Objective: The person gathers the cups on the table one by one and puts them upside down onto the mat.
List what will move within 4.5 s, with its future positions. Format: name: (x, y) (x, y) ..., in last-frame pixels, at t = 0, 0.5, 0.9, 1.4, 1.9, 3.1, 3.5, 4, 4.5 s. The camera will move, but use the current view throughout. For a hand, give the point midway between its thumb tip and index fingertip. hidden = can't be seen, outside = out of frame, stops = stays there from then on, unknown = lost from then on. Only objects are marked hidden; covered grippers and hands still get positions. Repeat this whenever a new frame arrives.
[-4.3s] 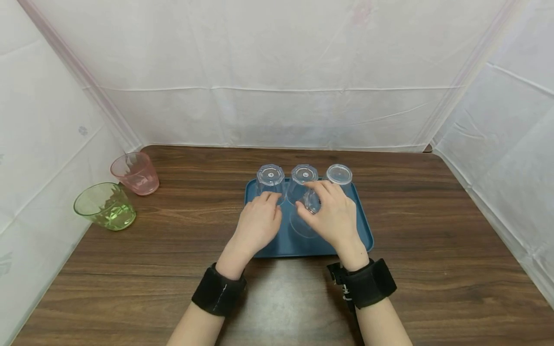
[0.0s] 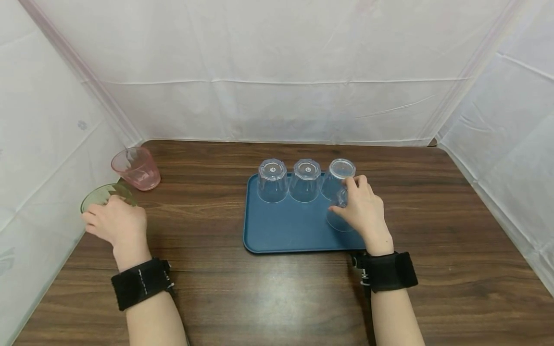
green translucent cup: (111, 206) (112, 205) (113, 207) (125, 200) (152, 193) (184, 182) (200, 181) (218, 178) (243, 179)
left hand: (117, 209) (115, 206) (111, 203) (115, 192) (138, 183) (170, 176) (184, 175) (199, 174) (220, 178)
right hand: (331, 198) (334, 199) (333, 196) (334, 194) (333, 189) (325, 185) (321, 184) (315, 184) (310, 184)

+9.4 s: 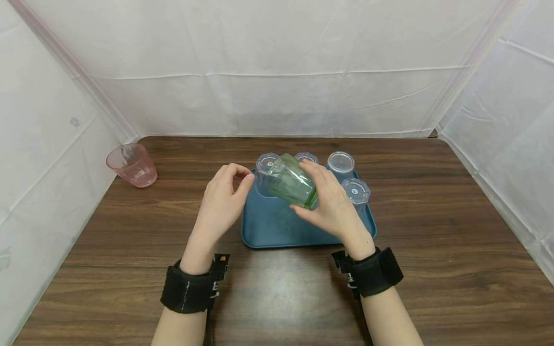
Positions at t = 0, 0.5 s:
left hand: (245, 176) (231, 169)

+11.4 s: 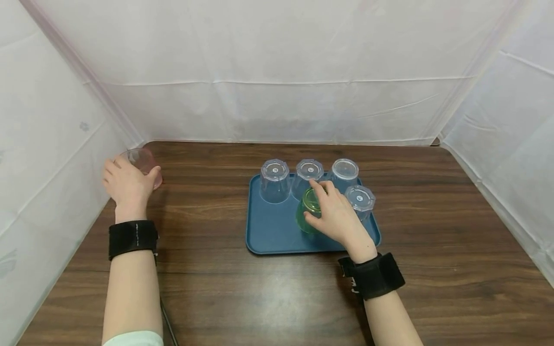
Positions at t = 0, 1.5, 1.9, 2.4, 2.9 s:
pink translucent cup: (139, 169) (143, 170) (147, 173) (164, 174) (186, 173)
left hand: (127, 162) (132, 158) (135, 159) (151, 158) (175, 155)

